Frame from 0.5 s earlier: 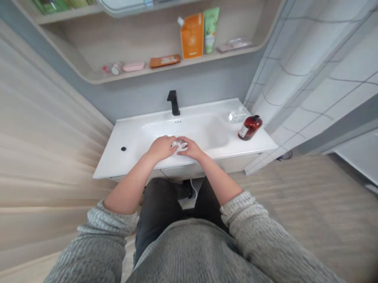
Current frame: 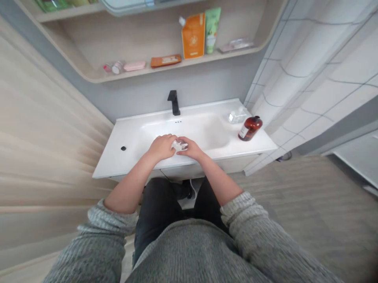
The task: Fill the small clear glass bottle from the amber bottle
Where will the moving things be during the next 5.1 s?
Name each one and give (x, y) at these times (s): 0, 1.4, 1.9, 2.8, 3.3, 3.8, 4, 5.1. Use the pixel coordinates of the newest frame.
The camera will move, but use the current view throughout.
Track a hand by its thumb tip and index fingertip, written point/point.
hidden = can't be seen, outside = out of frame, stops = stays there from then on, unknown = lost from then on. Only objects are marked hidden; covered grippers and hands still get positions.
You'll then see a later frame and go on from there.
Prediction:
right hand: (177, 154)/(175, 140) (176, 154)/(175, 142) (176, 155)/(175, 143) (176, 155)/(175, 142) (176, 156)/(175, 144) (176, 156)/(175, 142) (176, 155)/(175, 142) (179, 145)/(178, 142)

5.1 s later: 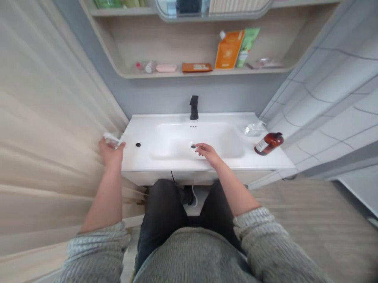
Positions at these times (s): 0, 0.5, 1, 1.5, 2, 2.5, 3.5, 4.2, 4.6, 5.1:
small clear glass bottle: (252, 130) (252, 130) (252, 130) (252, 130) (252, 130) (250, 124) (195, 174) (198, 184) (197, 189) (197, 188)
white pump dispenser top: (262, 124) (262, 124) (262, 124) (262, 124) (260, 120) (258, 116) (200, 160) (197, 175) (195, 182) (194, 181)
right hand: (197, 150)/(195, 147) (197, 150)/(195, 148) (200, 149)/(199, 147) (252, 157)/(250, 156) unknown

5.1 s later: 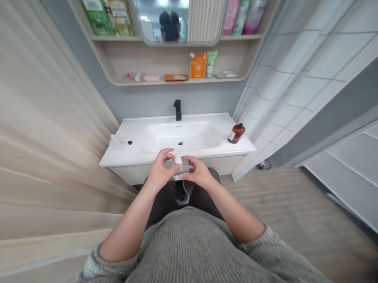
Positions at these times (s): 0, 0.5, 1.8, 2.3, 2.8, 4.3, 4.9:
small clear glass bottle: (181, 169) (181, 169) (180, 171) (181, 170) (181, 170) (181, 165) (190, 156)
white pump dispenser top: (178, 161) (178, 162) (176, 163) (176, 164) (173, 160) (159, 154) hidden
left hand: (180, 165)/(173, 150) (180, 167)/(176, 152) (181, 168)/(177, 156) (183, 169)/(180, 154) (178, 163)/(176, 155) (160, 153)/(157, 149) unknown
right hand: (178, 177)/(180, 160) (178, 177)/(180, 160) (177, 181)/(178, 161) (178, 180)/(179, 161) (179, 180)/(180, 161) (179, 172)/(181, 157) (188, 162)/(191, 150)

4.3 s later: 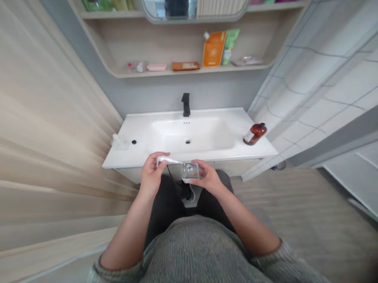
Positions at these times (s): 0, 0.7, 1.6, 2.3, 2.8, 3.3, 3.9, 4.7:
small clear glass bottle: (190, 171) (200, 160) (201, 154) (184, 164) (186, 170) (180, 167) (163, 159) (143, 153)
white pump dispenser top: (165, 160) hidden (116, 158) (120, 157) stops
right hand: (188, 181)/(190, 162) (198, 169)/(201, 153) (197, 161)/(202, 147) (183, 175)/(185, 154) (186, 183)/(186, 157) (204, 166)/(201, 153) (244, 138)/(270, 133) (242, 136)/(254, 133)

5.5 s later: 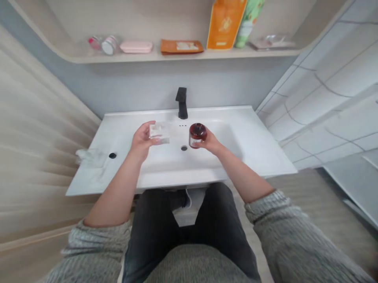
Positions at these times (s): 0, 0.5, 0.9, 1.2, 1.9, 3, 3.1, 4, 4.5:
small clear glass bottle: (159, 134) (171, 134) (175, 140) (175, 142) stops
amber bottle with white label: (197, 135) (193, 138) (192, 141) (191, 142) (190, 144) stops
left hand: (161, 141)/(154, 124) (174, 141)/(166, 129) (178, 147)/(173, 134) (179, 148)/(175, 135) (178, 149)/(175, 135) (179, 149)/(176, 136) stops
right hand: (192, 145)/(194, 130) (192, 149)/(191, 136) (192, 151)/(191, 139) (192, 153)/(189, 140) (194, 154)/(189, 143) stops

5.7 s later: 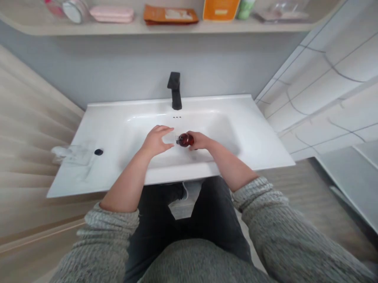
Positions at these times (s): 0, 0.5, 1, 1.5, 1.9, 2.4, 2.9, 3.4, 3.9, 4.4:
small clear glass bottle: (169, 138) (169, 139) (169, 139) (170, 139) (170, 138) (169, 137) (169, 135) (169, 134) (170, 132) (171, 131)
left hand: (173, 144)/(175, 130) (174, 144)/(176, 131) (174, 145)/(177, 131) (173, 145)/(177, 132) (173, 144)/(177, 131) (173, 144)/(177, 130) (173, 142)/(177, 128) (173, 141)/(177, 126) (173, 139)/(178, 125) (174, 138)/(181, 124)

